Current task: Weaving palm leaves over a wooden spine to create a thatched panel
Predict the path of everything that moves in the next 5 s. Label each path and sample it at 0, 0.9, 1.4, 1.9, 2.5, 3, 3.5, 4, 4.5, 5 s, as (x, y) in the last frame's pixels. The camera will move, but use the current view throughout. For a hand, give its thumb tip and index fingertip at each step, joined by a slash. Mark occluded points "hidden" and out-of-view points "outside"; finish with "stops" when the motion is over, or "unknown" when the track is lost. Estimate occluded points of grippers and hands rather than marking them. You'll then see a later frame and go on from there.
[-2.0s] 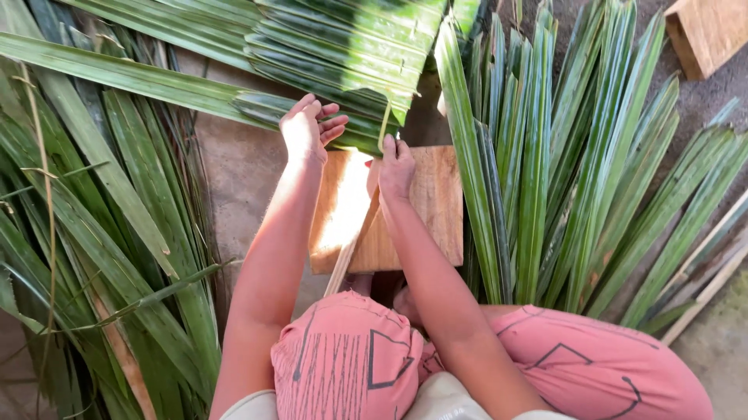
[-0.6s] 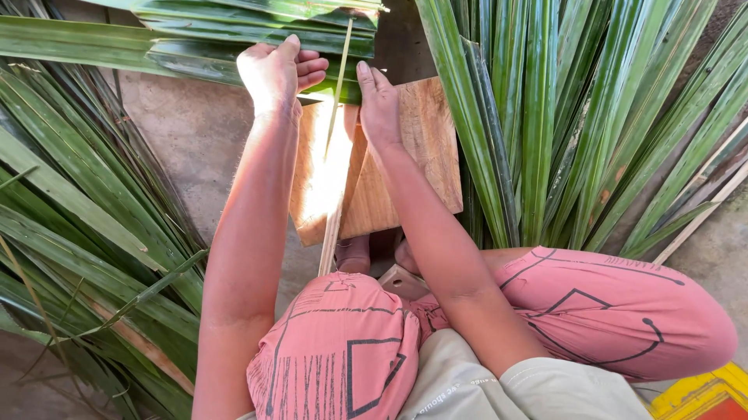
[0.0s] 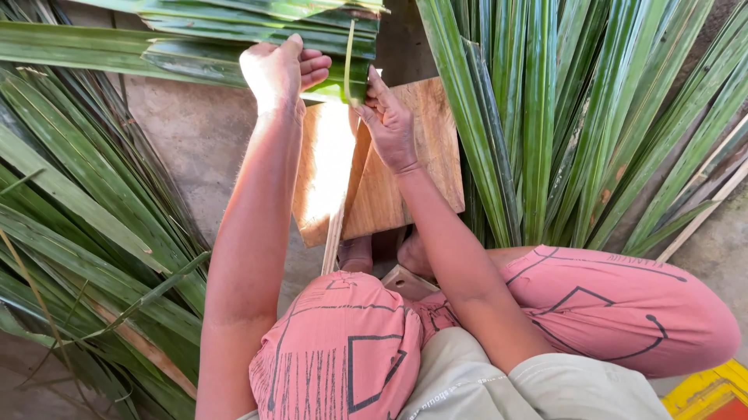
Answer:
thatched palm panel on wooden spine: (275, 23) (272, 19) (286, 30) (276, 33) (279, 45) (280, 52) (283, 37) (299, 29) (302, 31) (294, 42)
folded palm leaf: (205, 62) (210, 59) (223, 64) (220, 54) (220, 82) (220, 91) (240, 86) (257, 77) (262, 71) (243, 74)
thin stitching strip: (348, 64) (338, 80) (357, 50) (357, 35) (365, 61) (405, 79) (379, 82) (371, 89) (374, 76) (402, 121)
left hand: (292, 37)/(298, 48) (293, 37)/(299, 45) (325, 81)/(327, 108) (323, 53)/(328, 58) (324, 85)/(324, 79) (327, 83)/(322, 80) (337, 74)/(322, 72) (338, 67)/(330, 69) (331, 73)/(331, 73) (318, 72)/(321, 72)
right hand: (354, 109)/(369, 68) (357, 107)/(362, 69) (379, 88)/(369, 63) (366, 106)/(357, 90) (366, 138)/(365, 119) (369, 132)/(366, 141) (363, 81)/(373, 54) (374, 70)/(386, 66) (377, 80)/(388, 76) (379, 82)/(380, 90)

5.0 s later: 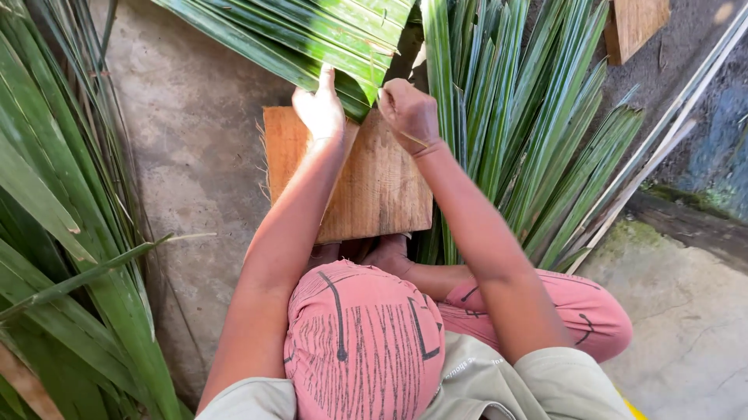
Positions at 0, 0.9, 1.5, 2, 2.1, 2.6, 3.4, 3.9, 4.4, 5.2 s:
thatched palm panel on wooden spine: (310, 37) (299, 21) (302, 21) (301, 20) (300, 17) (296, 20) (299, 23) (300, 26) (297, 15) (311, 6)
folded palm leaf: (251, 49) (227, 34) (247, 45) (242, 39) (242, 37) (236, 34) (231, 42) (241, 37) (242, 37) (256, 35)
thin stitching strip: (397, 126) (373, 66) (365, 72) (358, 67) (360, 65) (360, 103) (382, 79) (357, 99) (351, 60) (366, 50)
left hand: (327, 68)/(324, 72) (345, 72)/(329, 62) (338, 68)/(319, 71) (347, 81)/(330, 75) (343, 81)/(333, 74) (346, 82)/(332, 69) (343, 80)/(330, 71) (345, 76)/(338, 71) (340, 72)/(332, 69) (345, 70)/(331, 68)
right hand: (383, 89)/(384, 95) (359, 119)/(348, 120) (357, 114)/(357, 111) (377, 87)/(392, 77) (373, 80)/(390, 59) (383, 72)/(381, 64) (389, 83)/(387, 82) (362, 118)/(354, 118) (372, 94)/(368, 76) (389, 73)/(390, 57)

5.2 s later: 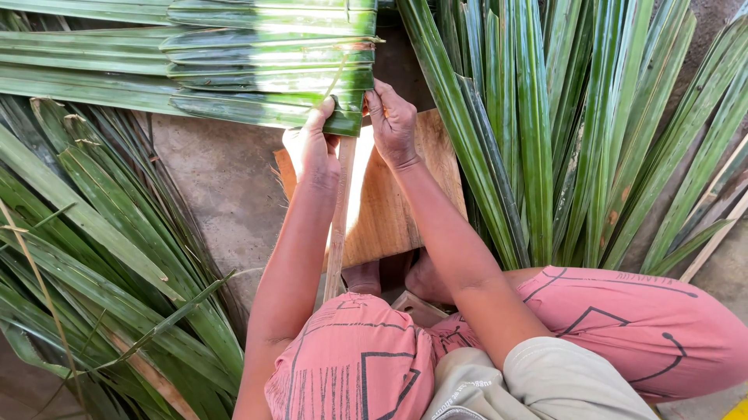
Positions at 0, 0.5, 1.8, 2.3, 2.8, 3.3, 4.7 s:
thatched palm panel on wooden spine: (269, 58) (266, 53) outside (271, 30) (271, 38) (275, 46) (267, 49)
folded palm leaf: (228, 107) (218, 110) (259, 133) (220, 106) (225, 107) (228, 101) (221, 99)
thin stitching strip: (334, 79) (349, 71) (395, 98) (392, 75) (360, 84) (385, 87) (369, 79)
left hand: (324, 103)/(315, 102) (334, 99)/(317, 102) (354, 117)/(357, 125) (344, 120)/(344, 116) (340, 98)/(339, 110) (331, 90)/(325, 94) (339, 85)/(328, 86)
right hand: (365, 93)/(361, 76) (367, 91)/(359, 89) (378, 134)/(379, 144) (369, 95)/(366, 95) (369, 88)/(363, 91) (357, 124)/(362, 107) (364, 112)/(372, 105)

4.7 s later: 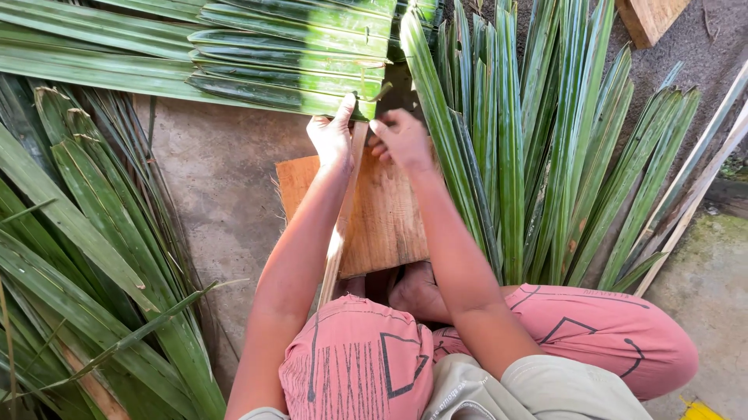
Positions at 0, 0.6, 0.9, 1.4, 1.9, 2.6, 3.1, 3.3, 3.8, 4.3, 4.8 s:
thatched palm panel on wooden spine: (292, 52) (297, 49) (300, 49) (292, 54) (282, 53) (297, 55) (294, 56) (294, 51) (309, 50) (296, 43) (300, 34)
thin stitching strip: (381, 93) (377, 92) (396, 83) (390, 110) (388, 106) (397, 106) (396, 97) (394, 97) (410, 88) (368, 101) (377, 77)
left hand: (354, 94)/(342, 95) (361, 94)/(343, 92) (359, 92)/(343, 96) (339, 86)/(329, 96) (332, 96)/(327, 91) (345, 96)/(330, 115) (346, 108)/(342, 120) (340, 104)/(338, 117) (336, 93)/(326, 104) (349, 99)/(340, 104) (345, 99)/(338, 103)
right hand: (373, 122)/(379, 117) (380, 90)/(375, 95) (379, 83)/(376, 89) (389, 69)/(399, 72) (314, 51)/(318, 40) (369, 119)/(366, 127) (375, 98)/(373, 105) (368, 102)/(366, 111) (369, 127)/(383, 116) (374, 120)/(376, 118) (374, 111)/(368, 116)

